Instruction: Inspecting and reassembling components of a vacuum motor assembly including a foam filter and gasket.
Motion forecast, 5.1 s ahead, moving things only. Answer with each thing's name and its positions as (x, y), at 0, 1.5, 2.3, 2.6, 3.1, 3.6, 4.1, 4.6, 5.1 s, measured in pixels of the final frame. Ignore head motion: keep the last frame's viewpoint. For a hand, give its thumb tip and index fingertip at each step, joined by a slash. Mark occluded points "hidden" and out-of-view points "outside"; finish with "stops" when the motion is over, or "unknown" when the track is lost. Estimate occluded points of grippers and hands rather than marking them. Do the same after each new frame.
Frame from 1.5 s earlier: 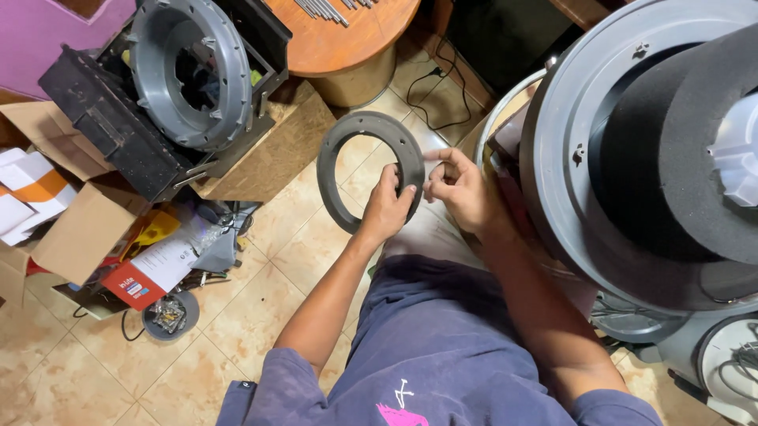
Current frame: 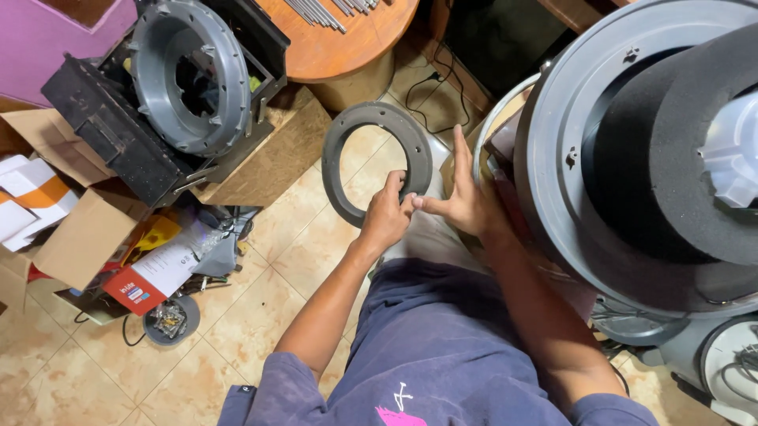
dark gray ring gasket: (377, 164) (373, 186) (385, 190) (387, 195) (389, 184) (388, 187) (372, 192) (357, 183) (362, 179)
left hand: (413, 196)/(407, 177) (411, 177)/(401, 173) (421, 179)/(414, 188) (419, 173)/(415, 184) (430, 185)/(418, 194) (438, 198)/(422, 200) (425, 164)/(416, 172) (406, 169)/(398, 159) (399, 172)/(396, 161)
right hand: (415, 203)/(454, 124) (416, 185)/(425, 152) (437, 166)/(436, 165) (423, 176)/(429, 173) (434, 165)/(432, 176) (445, 157)/(442, 170) (438, 165)/(430, 175) (412, 200)/(435, 152) (412, 208)/(426, 141)

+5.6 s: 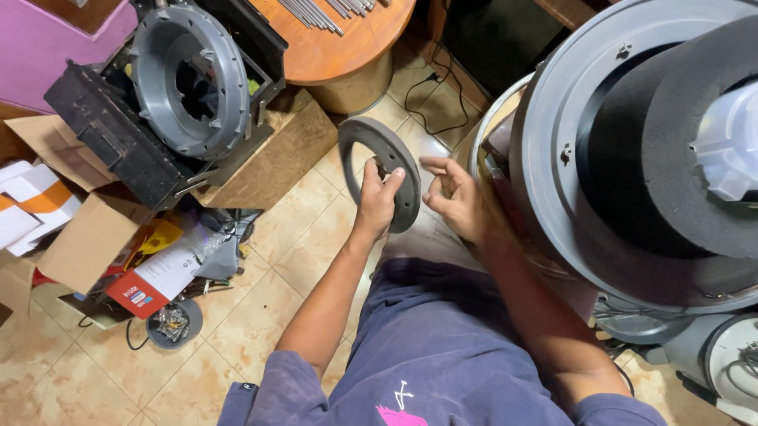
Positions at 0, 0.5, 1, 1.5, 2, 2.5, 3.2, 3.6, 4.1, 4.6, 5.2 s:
dark gray ring gasket: (379, 175) (364, 185) (361, 184) (373, 191) (379, 199) (375, 184) (372, 179) (382, 176) (396, 179) (369, 188) (363, 196)
bunch of small screws: hidden hidden hidden hidden (391, 175) (398, 180) (404, 182) (409, 188) (405, 192) hidden hidden
left hand: (400, 170)/(394, 159) (395, 167)/(381, 158) (396, 167)/(385, 156) (406, 176)/(395, 161) (419, 169)/(410, 175) (425, 183)/(409, 171) (425, 200)/(410, 178) (431, 201)/(414, 179) (402, 171)/(404, 178) (413, 169)/(415, 156) (397, 167)/(395, 158)
right hand: (419, 198)/(424, 159) (418, 211)/(428, 150) (406, 210)/(419, 163) (413, 189)/(422, 173) (429, 175)/(429, 185) (433, 176)/(440, 165) (424, 190)/(434, 156) (420, 181)/(432, 152) (426, 177)/(427, 160) (430, 174)/(423, 159) (409, 217)/(424, 150)

